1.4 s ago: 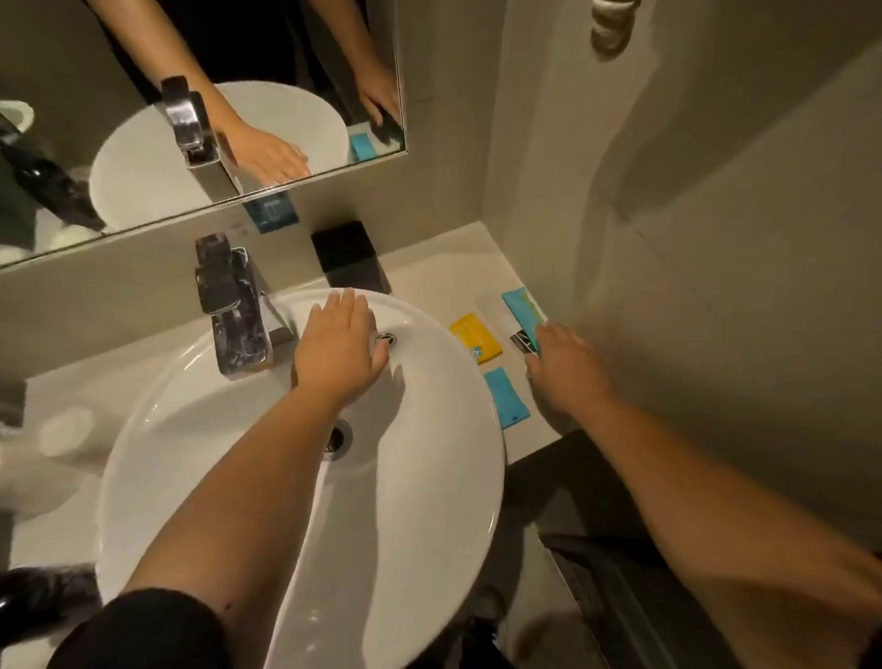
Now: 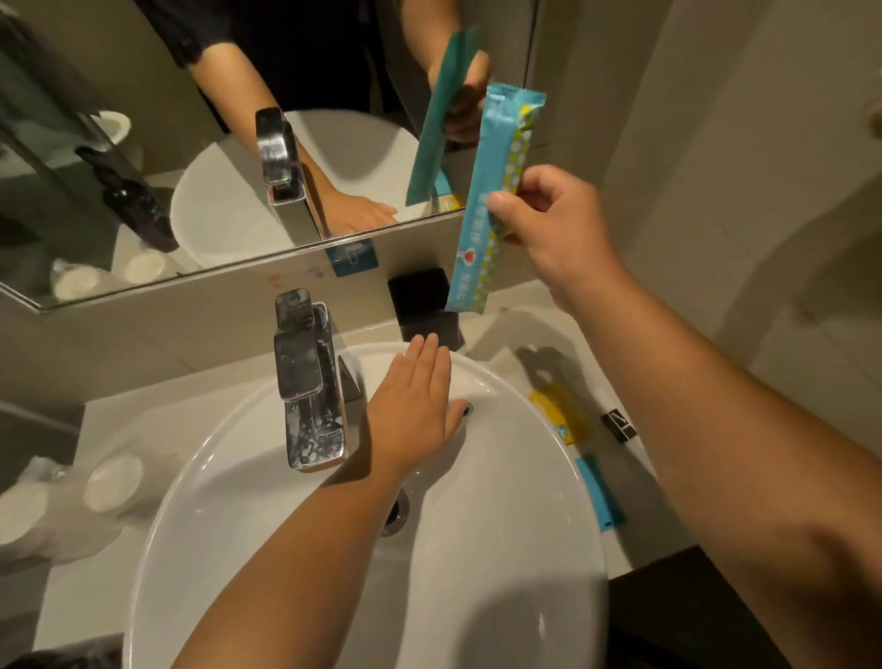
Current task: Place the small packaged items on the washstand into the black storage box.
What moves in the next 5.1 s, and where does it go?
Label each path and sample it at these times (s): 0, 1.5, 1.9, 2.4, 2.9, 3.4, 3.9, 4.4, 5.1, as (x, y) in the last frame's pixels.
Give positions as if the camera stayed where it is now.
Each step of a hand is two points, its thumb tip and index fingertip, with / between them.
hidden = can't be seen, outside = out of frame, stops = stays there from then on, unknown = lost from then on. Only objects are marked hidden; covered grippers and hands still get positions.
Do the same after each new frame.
long teal toothbrush packet: (492, 197) (416, 258) stops
white packet with black logo: (619, 425) (618, 425) (613, 370) (429, 229) (413, 273) stops
yellow sachet: (558, 412) (558, 412) (558, 412) (558, 412) (558, 412) (558, 412) (586, 430) (587, 490) (476, 279)
small blue sachet: (598, 492) (598, 492) (598, 492) (598, 492) (598, 492) (598, 492) (598, 492) (601, 465) (451, 281)
right hand: (488, 200)/(496, 200) (628, 444)/(643, 439) (614, 390)/(623, 403) (433, 265)/(426, 268) (445, 292)/(447, 274) (573, 433)/(597, 444) (592, 421)/(607, 429) (586, 476)/(597, 456) (478, 264)/(476, 252)

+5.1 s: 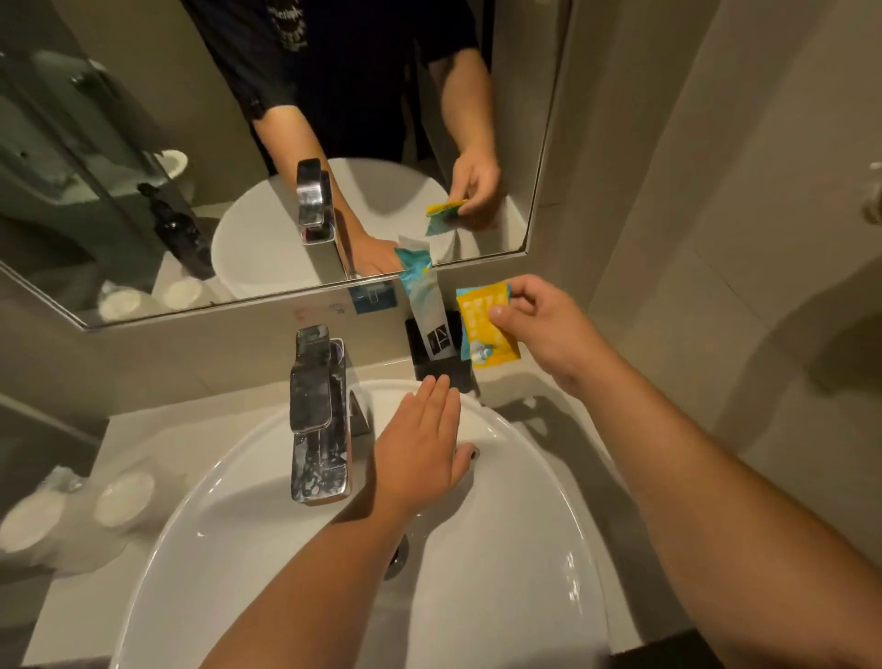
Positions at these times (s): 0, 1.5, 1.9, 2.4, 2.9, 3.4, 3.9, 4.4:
long teal toothbrush packet: (418, 280) (418, 280) (418, 280) (421, 344) (439, 299) (444, 297) (468, 312) (468, 312)
white packet with black logo: (431, 316) (431, 316) (431, 316) (422, 375) (442, 317) (450, 314) (466, 315) (465, 314)
right hand: (491, 310)/(490, 300) (453, 327)/(445, 332) (465, 346)/(449, 323) (435, 370)/(430, 336) (440, 311)/(440, 312) (446, 313)/(449, 306) (464, 321)/(478, 315) (481, 377)/(494, 345)

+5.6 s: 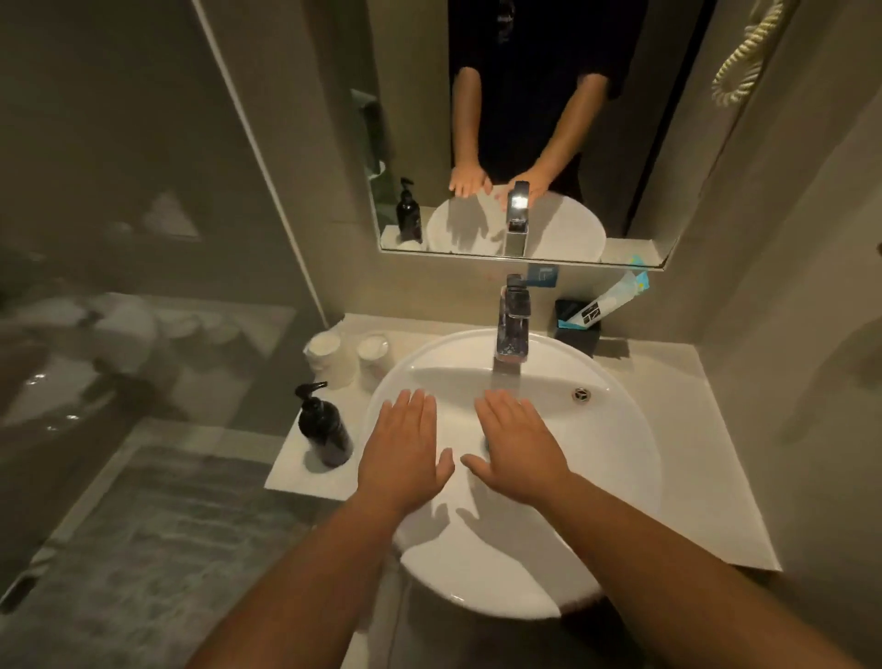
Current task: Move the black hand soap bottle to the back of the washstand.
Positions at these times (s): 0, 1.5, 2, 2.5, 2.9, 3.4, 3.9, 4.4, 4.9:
black pump soap bottle: (324, 428) (317, 362) (386, 283) (420, 292) (422, 308) stops
left hand: (450, 447)/(428, 395) (309, 372)/(304, 334) (377, 287)/(376, 254) (410, 295)/(410, 270) (412, 311)/(414, 288) (412, 315)/(410, 285) (378, 314)/(374, 286) (325, 355)/(314, 327) (334, 357)/(324, 331)
right hand: (460, 452)/(476, 395) (322, 373)/(330, 338) (387, 291)/(398, 259) (418, 299)/(433, 275) (419, 314)/(434, 293) (420, 319)/(443, 293) (413, 331)/(424, 311) (353, 362)/(369, 329) (353, 362)/(369, 331)

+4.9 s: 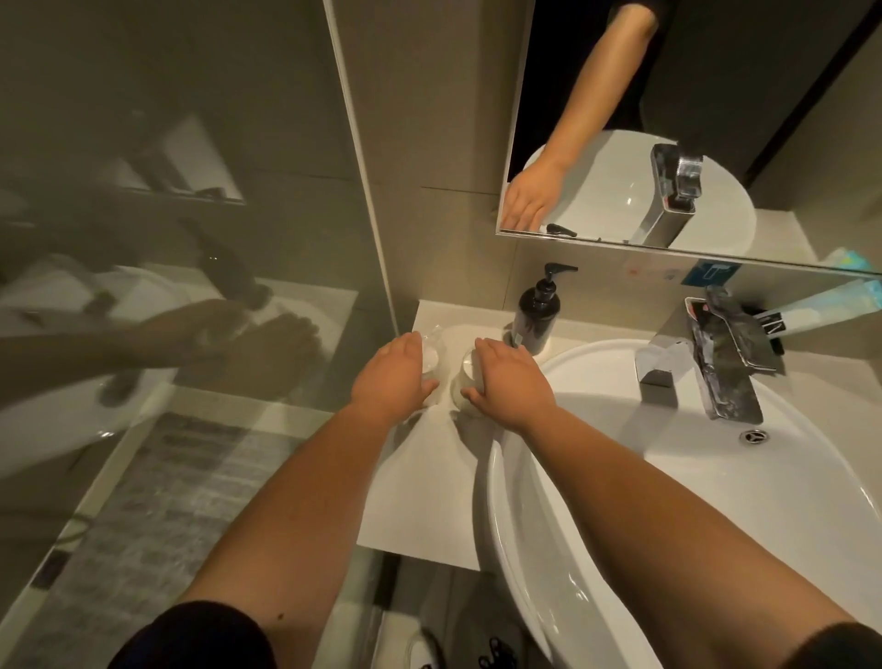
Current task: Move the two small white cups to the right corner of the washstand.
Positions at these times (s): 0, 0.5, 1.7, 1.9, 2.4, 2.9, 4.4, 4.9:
small white wrapped cup: (426, 366) (435, 353) (756, 492) (832, 481) (867, 384) (847, 357) (822, 360) (842, 357)
small white wrapped cup: (470, 379) (478, 357) (852, 536) outside outside outside (864, 372) (881, 371)
left hand: (437, 376)/(419, 337) (436, 350)/(423, 314) (815, 524)/(798, 472) outside/(879, 458) outside (881, 369)/(857, 338) (854, 368)/(833, 330) (872, 378)/(857, 328)
right hand: (463, 385)/(478, 339) (472, 357)/(489, 313) (869, 541)/outside outside outside outside (881, 372)/outside outside

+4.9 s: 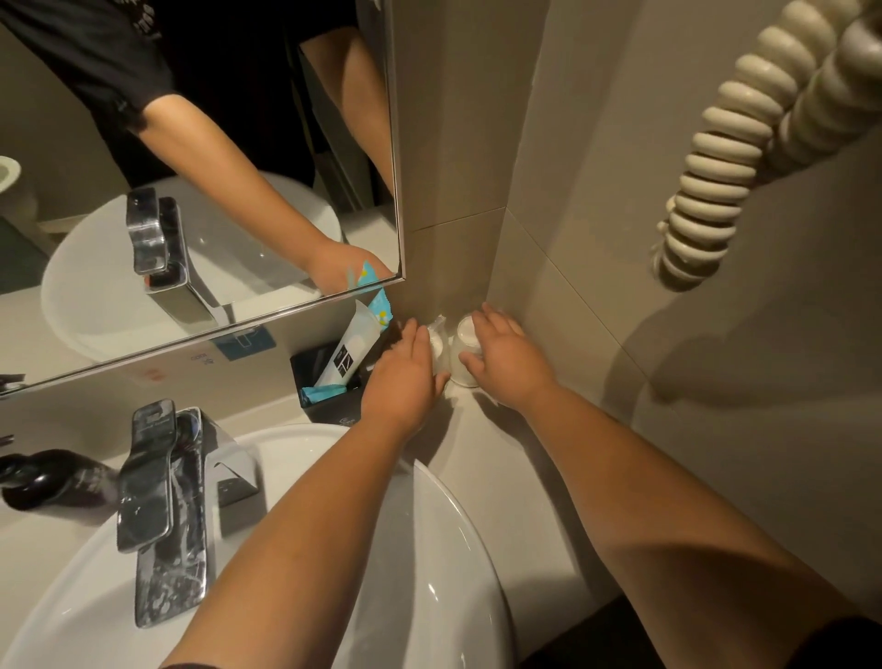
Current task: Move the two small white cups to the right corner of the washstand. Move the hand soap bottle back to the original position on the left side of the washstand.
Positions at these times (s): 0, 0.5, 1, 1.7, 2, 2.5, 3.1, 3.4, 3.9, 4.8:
left hand: (446, 369)/(421, 324) (440, 421)/(421, 363) (365, 521)/(335, 455) outside/(65, 602) outside outside (4, 507)/outside outside (17, 508)/outside (19, 511)/outside
right hand: (464, 350)/(476, 308) (469, 388)/(481, 335) (410, 477)/(417, 406) outside/(214, 591) outside/(84, 582) (47, 495)/(73, 441) (74, 492)/(67, 448) (91, 480)/(85, 438) (82, 483)/(64, 458) (91, 480)/(86, 451)

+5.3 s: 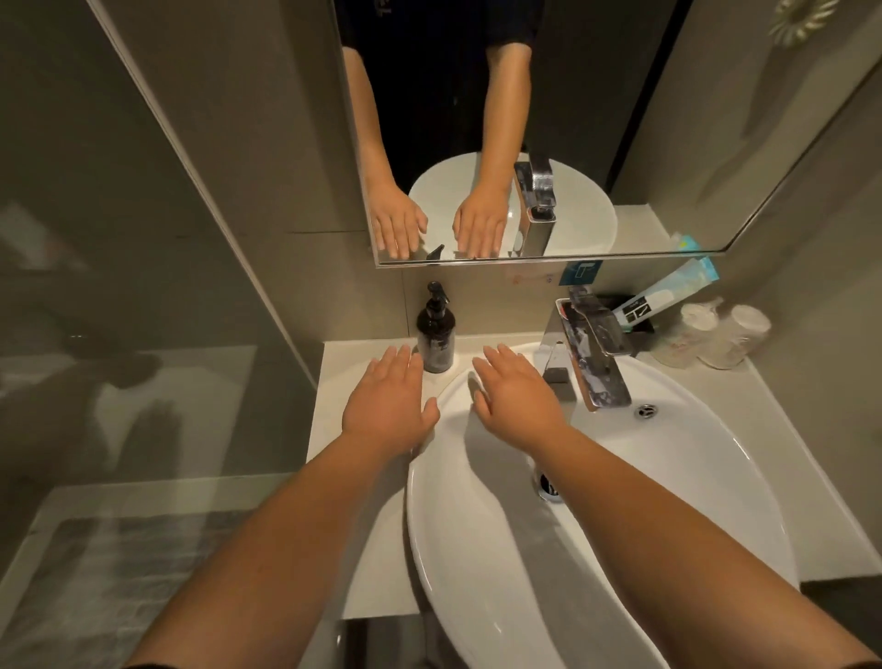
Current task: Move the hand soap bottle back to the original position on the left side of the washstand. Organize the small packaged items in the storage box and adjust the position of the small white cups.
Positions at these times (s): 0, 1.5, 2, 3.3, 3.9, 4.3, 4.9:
long teal toothbrush packet: (667, 292) (667, 292) (667, 295) (624, 288) stops
white packet with black logo: (657, 297) (657, 297) (659, 297) (632, 292) (634, 298) stops
left hand: (434, 392)/(416, 346) (674, 419)/(658, 371) (647, 408)/(632, 372) stops
right hand: (477, 387)/(477, 358) (722, 379)/(724, 342) (667, 298)/(670, 299) (633, 293)/(632, 297) (645, 334)/(640, 333) (650, 301)/(648, 292) (646, 293)/(635, 294)

